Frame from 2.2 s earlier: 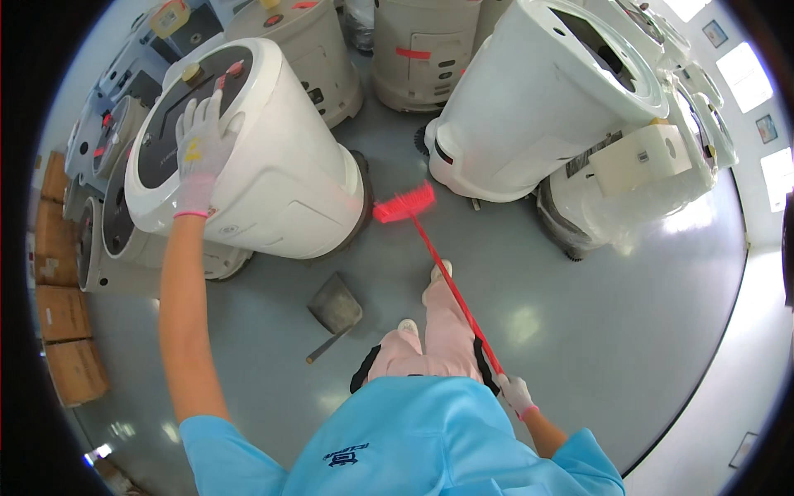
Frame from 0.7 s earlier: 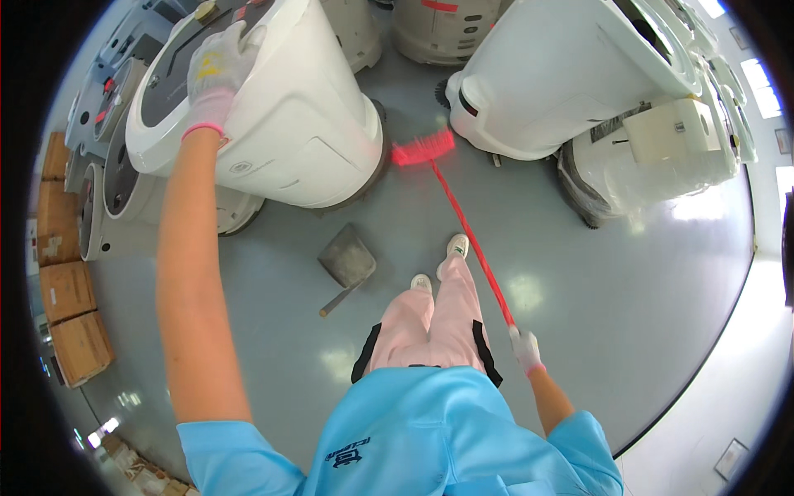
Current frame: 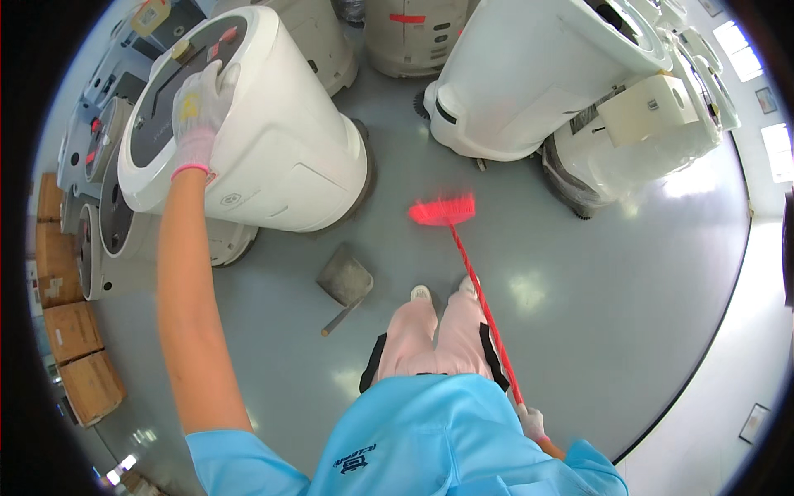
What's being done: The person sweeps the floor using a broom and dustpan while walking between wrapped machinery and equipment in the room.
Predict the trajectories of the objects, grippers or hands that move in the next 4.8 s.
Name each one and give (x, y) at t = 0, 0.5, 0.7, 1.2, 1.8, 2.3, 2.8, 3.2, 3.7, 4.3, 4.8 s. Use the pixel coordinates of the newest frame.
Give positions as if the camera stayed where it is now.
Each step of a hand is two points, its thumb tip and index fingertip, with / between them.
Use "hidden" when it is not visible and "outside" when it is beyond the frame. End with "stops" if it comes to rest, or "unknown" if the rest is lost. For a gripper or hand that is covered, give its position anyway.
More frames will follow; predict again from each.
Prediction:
red broom: (474, 279) (447, 199) (458, 215) (482, 276) (468, 273) (494, 342) (545, 298) (534, 305) (492, 361) (477, 329) (466, 425)
left hand: (233, 69)/(215, 63) (221, 73)/(209, 64) (220, 69)/(207, 62) (215, 69)/(207, 65) (217, 58)/(203, 51) (216, 57)/(200, 61) (215, 65)/(202, 68) (216, 71)/(202, 59) (212, 63)/(195, 66) (297, 347)/(292, 329) (286, 372)/(279, 358)
right hand: (521, 404)/(518, 415) (482, 279)/(483, 297) (491, 300)/(490, 313) (496, 382)/(492, 392) (500, 375)/(501, 384) (504, 449)/(502, 456) (520, 368)/(509, 381) (503, 385)/(493, 394) (455, 475)/(448, 484) (477, 400)/(474, 404) outside

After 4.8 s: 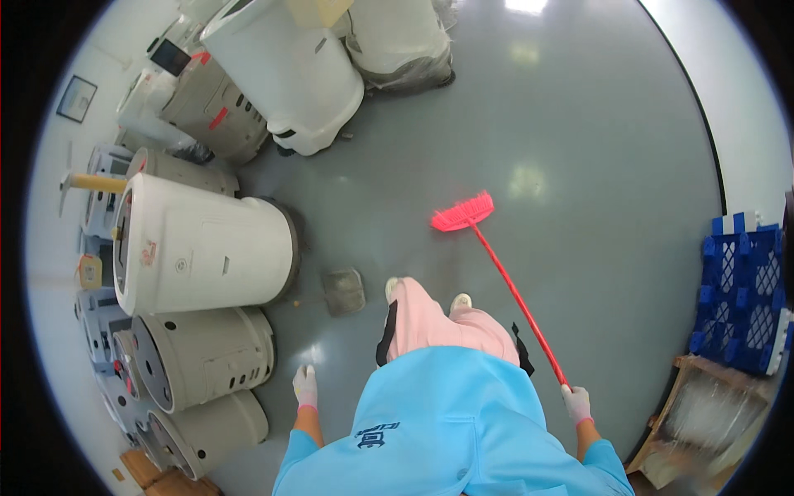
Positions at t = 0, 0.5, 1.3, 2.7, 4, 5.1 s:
red broom: (511, 286) (502, 214) (432, 334) (496, 375) (395, 439) (383, 469)
gray long-handled dustpan: (341, 294) (341, 294) (339, 292) (332, 351) (329, 330) (313, 366)
left hand: (310, 368)/(303, 366) (287, 315)/(287, 308) (302, 296)/(319, 302) (315, 378)/(317, 377) (289, 374)/(288, 375) (284, 409)/(283, 411)
right hand: (564, 385)/(567, 395) (502, 276)/(495, 291) (440, 466)/(445, 468) (497, 477)/(494, 478) outside outside

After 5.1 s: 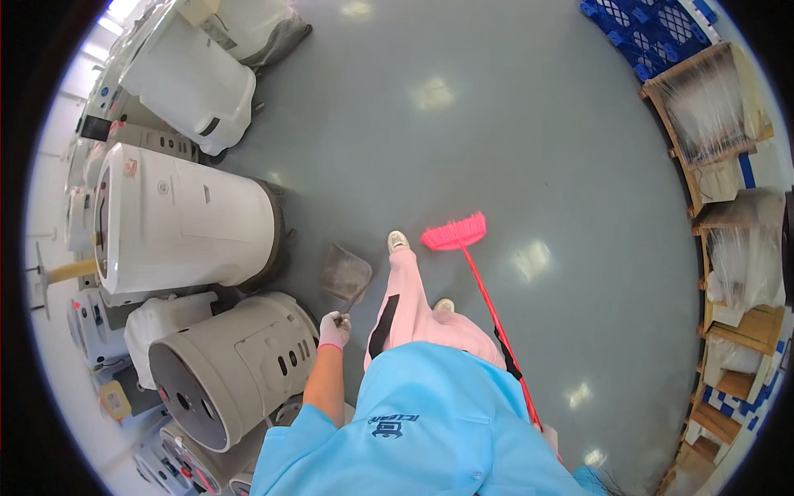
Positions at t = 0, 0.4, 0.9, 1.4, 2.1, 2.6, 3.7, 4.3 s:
red broom: (491, 310) (483, 270) (466, 172) (463, 236) (412, 39) (442, 59) outside (371, 5)
gray long-handled dustpan: (347, 279) (353, 290) (336, 249) (331, 191) (333, 139) (330, 79) (305, 47) (309, 43)
left hand: (338, 313)/(337, 315) (340, 322)/(341, 323) (321, 283)/(320, 284) (324, 224)/(323, 225) (319, 160)/(321, 160) (318, 96)/(320, 95) (299, 61)/(300, 61) (306, 55)/(305, 53)
right hand: (536, 424)/(538, 430) (522, 383)/(523, 393) (492, 258)/(493, 273) (510, 394)/(510, 404) (459, 84)/(467, 96) (509, 101)/(517, 116) outside/(371, 3) (403, 16)/(405, 22)

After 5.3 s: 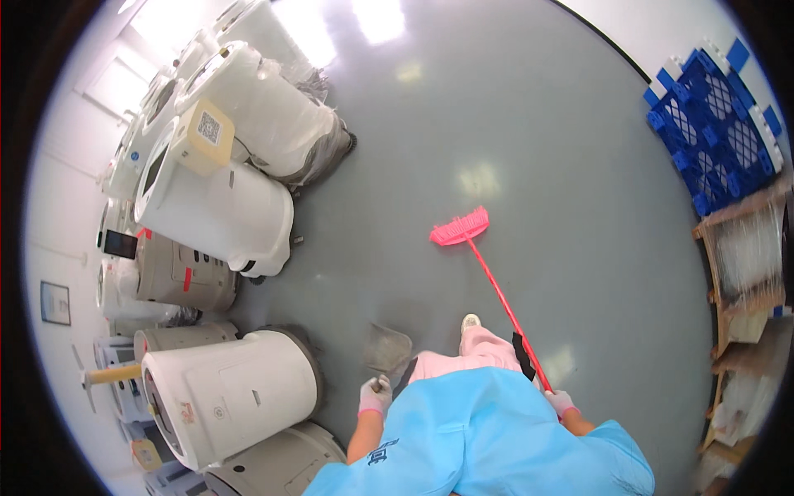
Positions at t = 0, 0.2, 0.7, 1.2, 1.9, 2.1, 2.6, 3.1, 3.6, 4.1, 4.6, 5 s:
red broom: (500, 295) (499, 301) (481, 345) (496, 410) outside outside outside outside outside outside outside outside
gray long-handled dustpan: (387, 353) (394, 378) (376, 413) (376, 437) (403, 493) outside outside outside outside outside outside outside
left hand: (375, 379)/(371, 384) (379, 405)/(374, 410) (365, 439)/(360, 445) (364, 461)/(360, 467) outside outside outside outside outside outside outside outside
right hand: (547, 389)/(547, 393) (536, 384)/(540, 386) (503, 407)/(511, 392) (513, 467)/(521, 454) outside outside outside outside outside outside outside outside

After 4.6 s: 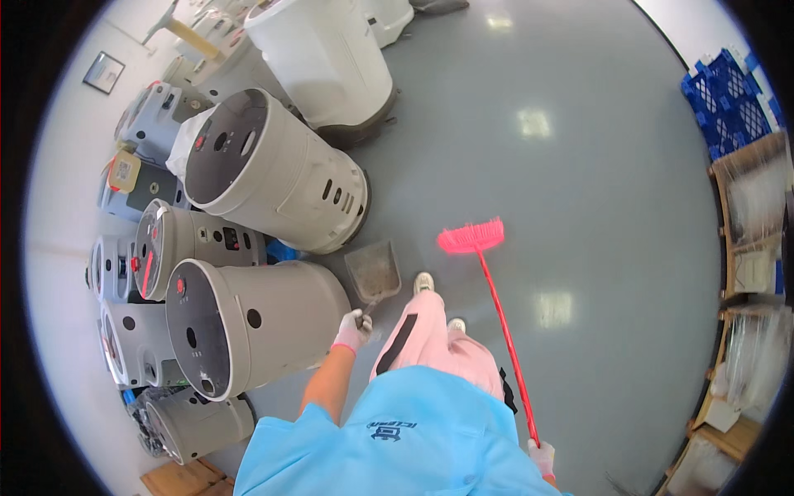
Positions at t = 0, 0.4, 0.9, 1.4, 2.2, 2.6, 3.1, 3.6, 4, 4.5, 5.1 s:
red broom: (501, 317) (461, 194) (419, 194) (472, 271) (429, 285) (455, 313) (528, 343) (526, 249) (500, 373) (508, 392) (509, 420)
gray long-handled dustpan: (373, 277) (366, 295) (365, 299) (381, 333) (408, 432) (405, 430) (398, 392) (396, 368) (396, 355) (401, 351) (398, 391)
left hand: (361, 309)/(358, 313) (354, 342)/(354, 344) (363, 350)/(364, 352) (392, 386)/(392, 389) (421, 462)/(422, 464) (410, 459)/(411, 460) (392, 434)/(394, 436) (372, 415)/(373, 417) (360, 390)/(360, 393) (361, 381)/(362, 383) (356, 414)/(357, 418)
right hand: (531, 440)/(533, 448) (497, 275)/(502, 281) (459, 242)/(465, 247) (542, 333)/(545, 331) (494, 327)/(498, 328) (537, 357)/(540, 351) (597, 418)/(596, 427) (525, 305)/(522, 319) (489, 473)/(489, 476) (465, 485)/(461, 491) (469, 482)/(467, 483)

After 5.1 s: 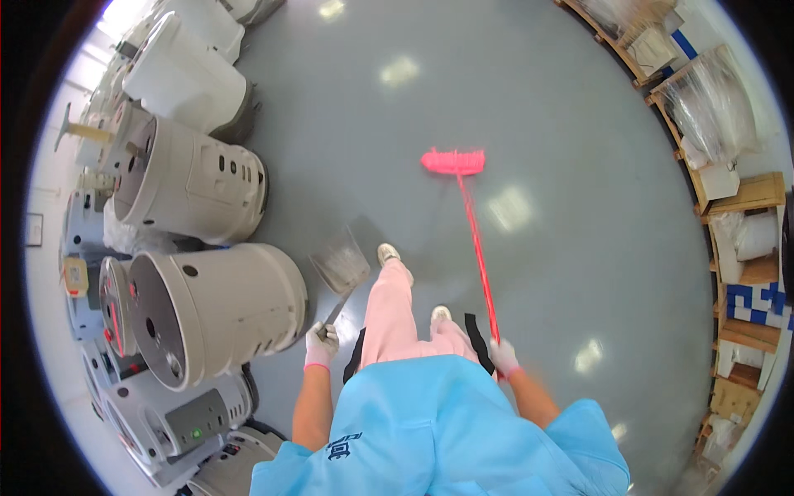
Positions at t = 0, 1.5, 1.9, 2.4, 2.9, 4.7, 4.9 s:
red broom: (476, 241) (456, 328) (517, 374) (517, 260) (499, 292) (415, 409) (358, 393)
gray long-handled dustpan: (341, 270) (400, 426) (424, 425) (424, 428) (408, 451) (386, 477) (380, 476)
left hand: (319, 322)/(320, 325) (412, 455)/(415, 456) (429, 453)/(432, 455) (434, 469)/(437, 470) (421, 485)/(424, 488) outside outside
right hand: (492, 339)/(495, 347) (546, 370)/(550, 366) (590, 428)/(595, 426) (540, 319)/(546, 327) (509, 353)/(516, 328) (466, 444)/(472, 444) (407, 425)/(407, 416)

